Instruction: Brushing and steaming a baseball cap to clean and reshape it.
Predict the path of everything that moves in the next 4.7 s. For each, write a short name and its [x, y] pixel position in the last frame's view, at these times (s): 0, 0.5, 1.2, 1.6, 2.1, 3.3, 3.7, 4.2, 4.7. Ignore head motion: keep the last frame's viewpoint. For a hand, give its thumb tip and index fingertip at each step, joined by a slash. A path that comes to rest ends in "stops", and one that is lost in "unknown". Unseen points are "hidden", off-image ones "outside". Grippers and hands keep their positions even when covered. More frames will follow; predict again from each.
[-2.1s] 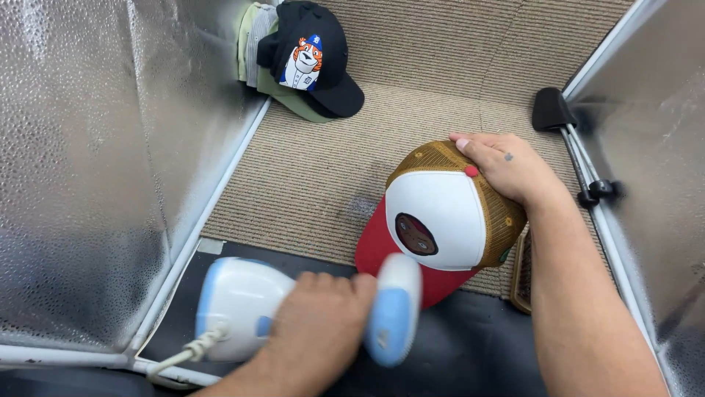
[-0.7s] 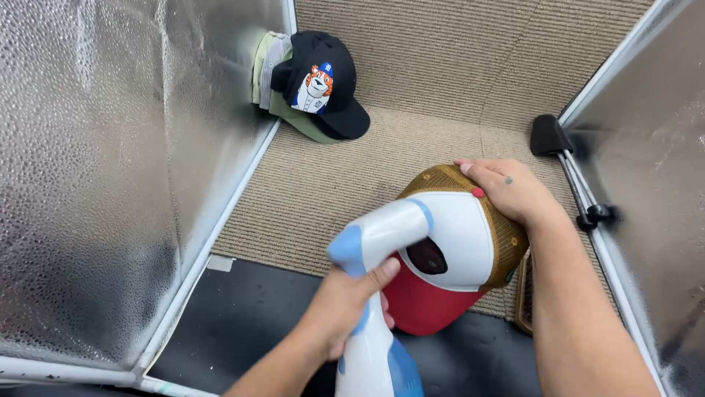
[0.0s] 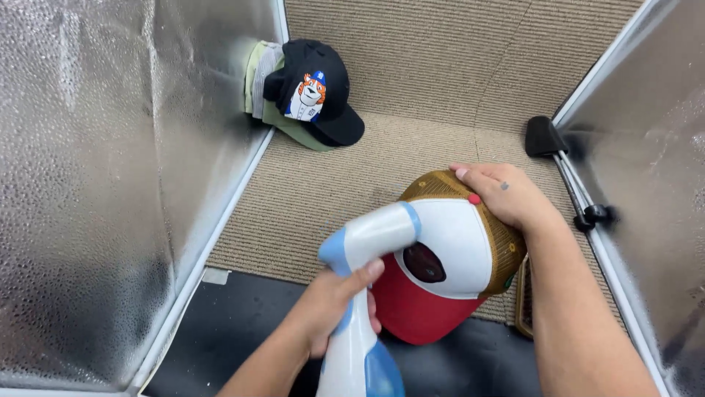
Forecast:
red, white and brown trucker cap: [446, 254] [451, 256] [449, 230] [440, 236] [437, 238] [447, 261] [447, 253] [439, 254] [438, 255]
white and blue handheld steamer: [358, 300] [341, 293] [374, 296] [389, 330] [418, 348] [352, 231] [340, 301] [300, 242] [246, 169]
left hand: [380, 265]/[375, 285] [388, 290]/[371, 231] [404, 289]/[407, 262] [407, 308]/[410, 290] [438, 320]/[444, 294] [388, 246]/[385, 200] [378, 289]/[365, 290] [337, 234]/[332, 222] [270, 156]/[216, 150]
right hand: [462, 172]/[450, 174] [461, 173]/[450, 173] [461, 170]/[448, 168] [464, 173]/[451, 171] [462, 171]/[450, 177] [460, 172]/[449, 170] [462, 170]/[451, 169] [462, 171]/[450, 173] [480, 165]/[471, 164]

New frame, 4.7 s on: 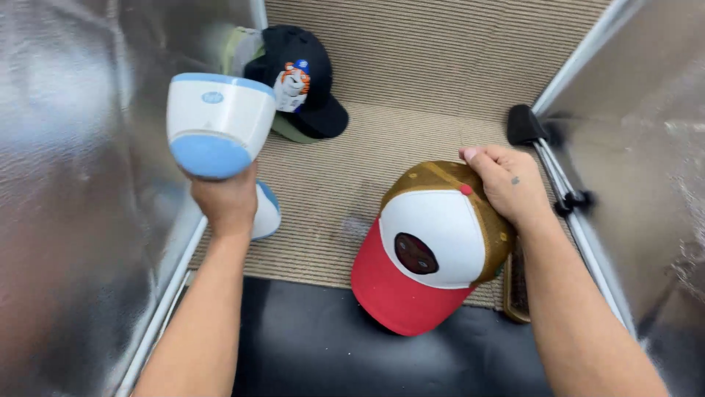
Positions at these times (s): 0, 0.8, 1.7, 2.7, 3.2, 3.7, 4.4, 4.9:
red, white and brown trucker cap: [430, 245] [431, 246] [421, 241] [418, 237] [422, 244] [432, 235] [426, 237] [434, 231]
wooden bristle brush: [515, 281] [528, 285] [493, 266] [526, 117] [522, 135] [399, 330] [433, 341] [418, 325]
left hand: [253, 150]/[194, 145] [356, 298]/[323, 268] [413, 319]/[404, 299] [407, 315]/[398, 298] [406, 320]/[399, 301] [338, 323]/[399, 300] [360, 314]/[399, 318] [347, 318]/[404, 320]
right hand: [469, 154]/[460, 153] [504, 249]/[512, 237] [514, 307]/[537, 256] [507, 132]/[515, 119] [509, 136]/[516, 133] [413, 367]/[396, 335] [443, 380]/[435, 344] [433, 372]/[425, 332]

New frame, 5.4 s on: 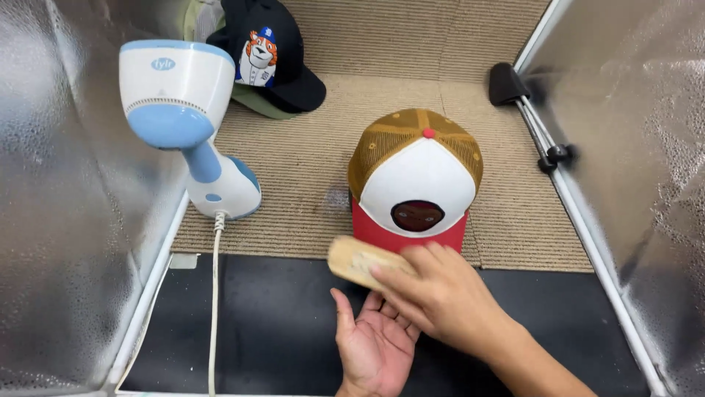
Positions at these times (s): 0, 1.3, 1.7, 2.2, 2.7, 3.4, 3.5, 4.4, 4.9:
red, white and brown trucker cap: [415, 193] [424, 201] [418, 208] [426, 196] [419, 208] [425, 207] [427, 206] [424, 213] [424, 213]
wooden bristle brush: [377, 268] [427, 247] [427, 179] [391, 215] [399, 188] [448, 243] [448, 253] [521, 196] [547, 188]
left hand: [334, 292]/[393, 270] [393, 285]/[399, 282] [393, 289]/[399, 287] [397, 293]/[398, 300] [397, 292]/[399, 299] [395, 290]/[399, 294] stops
right hand: [385, 292]/[375, 272] [445, 258]/[442, 248] [448, 217]/[446, 191] [403, 234]/[432, 259] [425, 218]/[416, 203] [462, 282]/[473, 257] [457, 279]/[462, 264] [537, 209]/[538, 191] [555, 209]/[549, 193]

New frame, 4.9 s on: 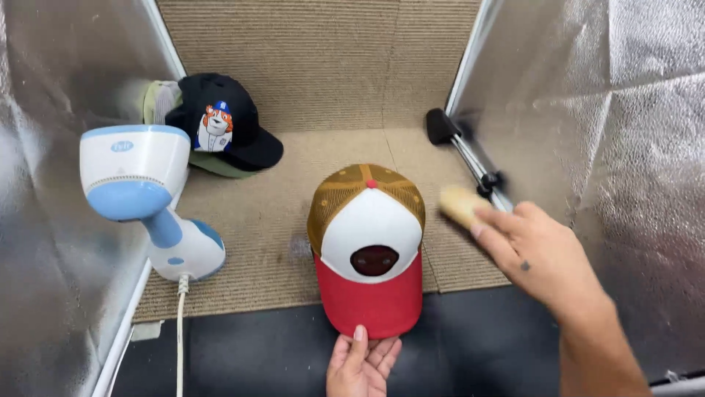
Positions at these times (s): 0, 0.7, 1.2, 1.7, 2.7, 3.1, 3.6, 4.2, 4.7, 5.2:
wooden bristle brush: [469, 214] [419, 208] [423, 177] [447, 226] [378, 187] [331, 201] [282, 216] [406, 284] [487, 292] [457, 275]
right hand: [476, 231]/[473, 218] [437, 241]/[437, 212] [440, 184]/[431, 173] [441, 261]/[474, 224] [378, 262]/[387, 227] [380, 261]/[389, 226] [380, 262]/[389, 228] [433, 297]/[422, 264] [500, 291]/[499, 288] [475, 253]/[471, 235]

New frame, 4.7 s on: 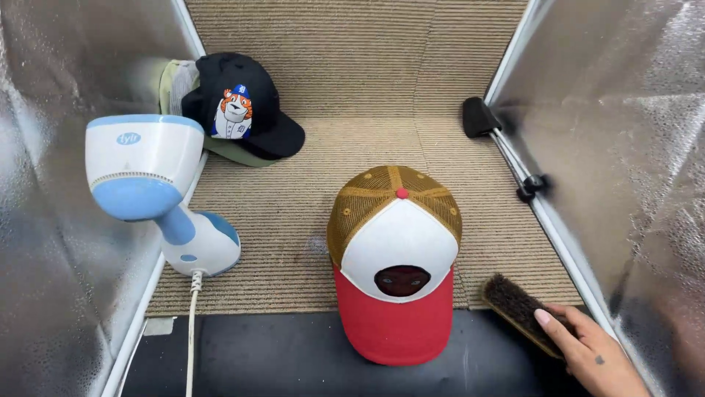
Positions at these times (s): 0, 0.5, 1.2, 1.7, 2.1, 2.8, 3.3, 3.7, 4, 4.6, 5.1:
red, white and brown trucker cap: [395, 262] [395, 262] [397, 261] [387, 265] [392, 268] [397, 258] [395, 258] [400, 257] [399, 249] [400, 249] [404, 233]
wooden bristle brush: [524, 315] [493, 299] stops
left hand: [347, 370]/[354, 365] [344, 306]/[333, 284] [352, 245]/[323, 228] [365, 241]/[323, 211] [360, 221]/[326, 209] [362, 190]/[335, 173] [352, 209]/[317, 211] [347, 209]/[322, 208] [347, 205]/[327, 195] [354, 196]/[335, 206] [345, 197]/[325, 194]
right hand: [541, 317]/[538, 311] [518, 276]/[512, 252] [460, 232]/[452, 220] [463, 229]/[459, 220] [451, 202]/[450, 208] [419, 191]/[410, 181] [445, 193]/[446, 189] [445, 196]/[444, 203] [450, 189]/[445, 190] [420, 187]/[436, 175] [432, 179]/[444, 159]

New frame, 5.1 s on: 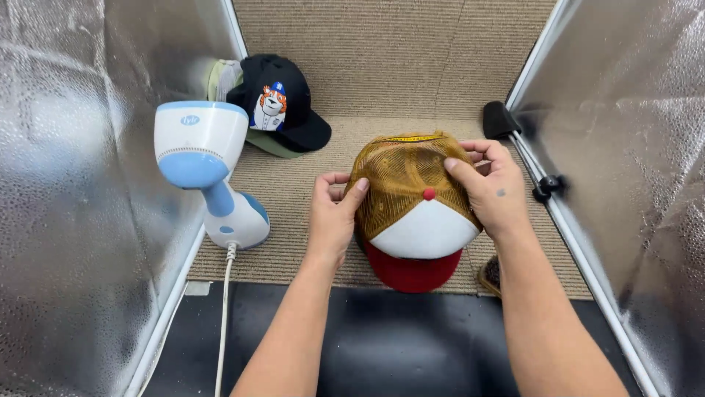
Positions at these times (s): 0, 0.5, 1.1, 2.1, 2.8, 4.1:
red, white and brown trucker cap: [416, 212] [419, 279] [403, 344] [415, 344] [423, 345] [405, 334]
left hand: [365, 184]/[347, 182] [389, 292]/[364, 244] [417, 327]/[402, 308] [359, 287]/[338, 270] [349, 288]/[345, 277] [341, 284]/[341, 269]
right hand: [445, 170]/[458, 154] [460, 224]/[455, 240] [447, 269]/[444, 273] [473, 290]/[456, 275] [491, 296]/[462, 279] [489, 314]/[467, 283]

